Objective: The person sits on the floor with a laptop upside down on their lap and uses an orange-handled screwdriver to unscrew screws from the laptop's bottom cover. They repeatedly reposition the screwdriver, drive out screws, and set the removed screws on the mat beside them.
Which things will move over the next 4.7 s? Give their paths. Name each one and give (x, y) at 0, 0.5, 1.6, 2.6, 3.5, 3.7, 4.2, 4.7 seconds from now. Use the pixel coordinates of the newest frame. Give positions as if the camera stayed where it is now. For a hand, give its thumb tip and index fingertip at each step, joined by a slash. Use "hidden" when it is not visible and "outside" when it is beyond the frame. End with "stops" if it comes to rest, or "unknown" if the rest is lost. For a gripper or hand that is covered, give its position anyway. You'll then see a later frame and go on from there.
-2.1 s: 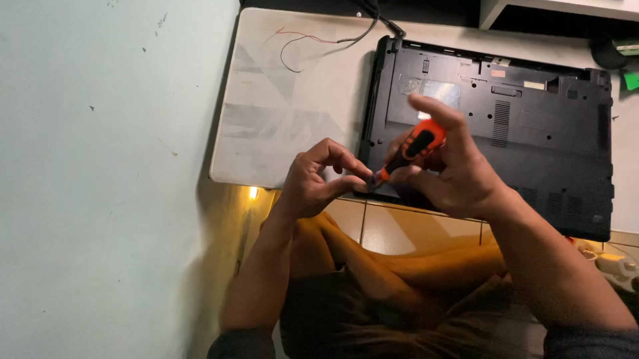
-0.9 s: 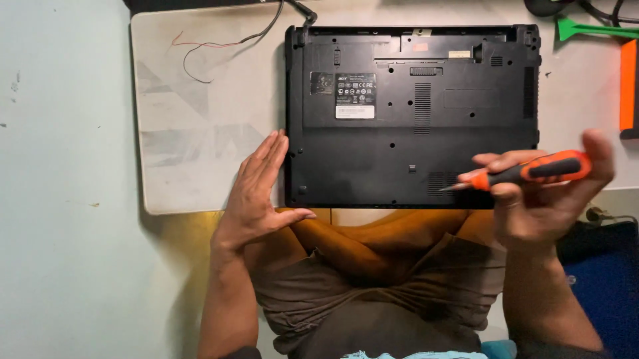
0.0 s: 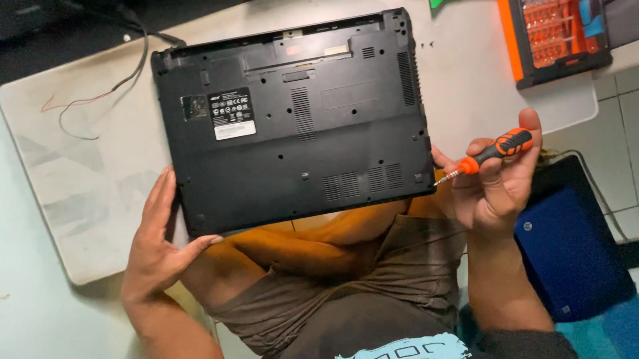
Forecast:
left hand: (219, 241)/(173, 172) (213, 239)/(166, 171) (215, 240)/(165, 173) (214, 240)/(164, 173) (410, 192)/(429, 172) (416, 193)/(420, 178) stops
right hand: (494, 164)/(527, 123) (476, 180)/(552, 145) (461, 204)/(463, 191) (461, 192)/(467, 182) (460, 189)/(455, 168) (457, 187)/(456, 168) (442, 203)/(458, 175) (448, 198)/(451, 190)

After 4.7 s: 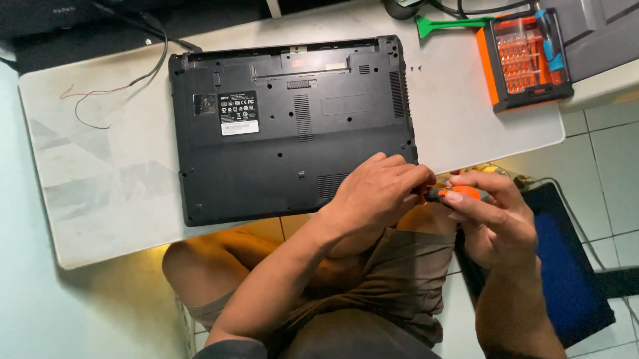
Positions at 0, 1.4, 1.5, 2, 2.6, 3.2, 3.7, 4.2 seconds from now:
left hand: (421, 198)/(423, 186) (416, 197)/(421, 183) (405, 195)/(416, 175) (317, 167)/(329, 152) (324, 175)/(331, 161) (345, 186)/(353, 171) (358, 206)/(367, 190) (356, 208)/(368, 194)
right hand: (450, 204)/(453, 195) (451, 191)/(468, 171) (432, 204)/(470, 169) (432, 194)/(476, 166) (385, 200)/(436, 155) (373, 214)/(388, 188) (372, 205)/(382, 186) (372, 215)/(374, 193)

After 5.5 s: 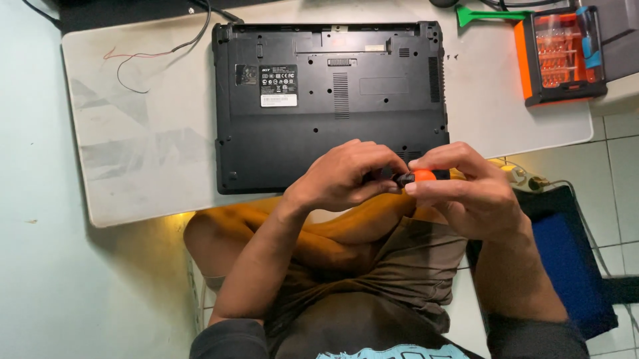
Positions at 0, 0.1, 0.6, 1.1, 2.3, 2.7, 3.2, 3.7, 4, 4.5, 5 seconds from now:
left hand: (396, 191)/(404, 176) (395, 190)/(401, 175) (393, 184)/(410, 169) (396, 186)/(411, 171) (396, 186)/(407, 167) (395, 189)/(405, 174) (395, 187)/(405, 174) (397, 193)/(389, 178) (394, 185)/(404, 173) (392, 184)/(403, 170) (396, 189)/(410, 161)
right hand: (421, 193)/(412, 189) (421, 193)/(412, 180) (413, 193)/(408, 176) (416, 191)/(411, 177) (409, 205)/(421, 165) (410, 209)/(411, 172) (414, 207)/(413, 171) (419, 194)/(398, 187) (412, 193)/(402, 184) (433, 185)/(406, 167) (435, 183)/(411, 179)

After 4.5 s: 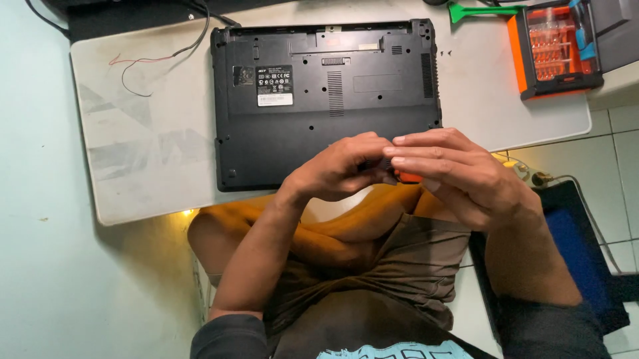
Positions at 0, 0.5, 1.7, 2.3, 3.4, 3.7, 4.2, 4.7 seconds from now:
right hand: (427, 180)/(399, 162) (429, 178)/(404, 173) (410, 191)/(401, 160) (413, 193)/(403, 155) (425, 175)/(403, 169) (411, 189)/(401, 167) (424, 172)/(400, 160) (421, 171)/(403, 150)

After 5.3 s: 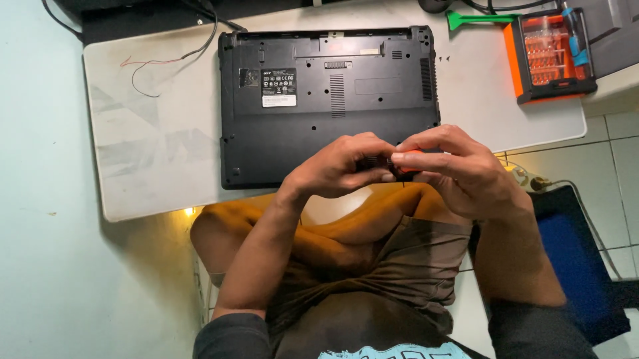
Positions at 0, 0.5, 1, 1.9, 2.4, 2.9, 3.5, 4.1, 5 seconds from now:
left hand: (391, 181)/(401, 160) (393, 182)/(399, 163) (394, 184)/(396, 162) (323, 159)/(332, 148) (308, 166)/(316, 153) (282, 153)/(287, 141) (318, 192)/(323, 173) stops
right hand: (417, 173)/(399, 160) (420, 177)/(400, 162) (413, 182)/(396, 160) (385, 177)/(402, 117) (330, 184)/(328, 143) (336, 198)/(324, 167) (325, 196)/(321, 161) (334, 186)/(307, 182) (328, 199)/(319, 179)

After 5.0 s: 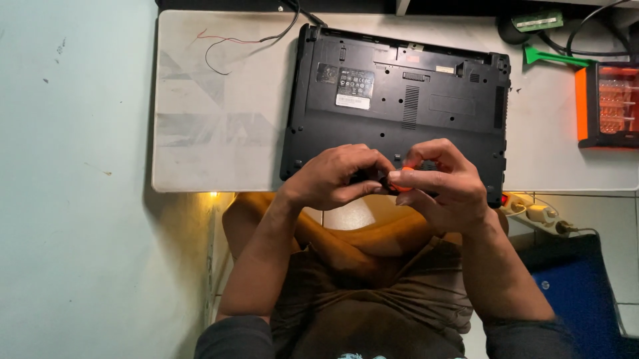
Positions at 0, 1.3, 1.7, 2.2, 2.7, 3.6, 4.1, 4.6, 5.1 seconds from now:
left hand: (380, 192)/(389, 175) (374, 189)/(384, 171) (373, 188)/(381, 172) (376, 188)/(388, 173) (373, 188)/(388, 168) (379, 187)/(384, 169) (375, 180)/(384, 171) stops
right hand: (395, 199)/(395, 177) (412, 204)/(400, 183) (418, 184)/(406, 181) (418, 184)/(404, 180) (405, 189)/(396, 176) (397, 204)/(394, 176) (403, 204)/(392, 181) (404, 188)/(393, 171) (403, 184)/(392, 174)

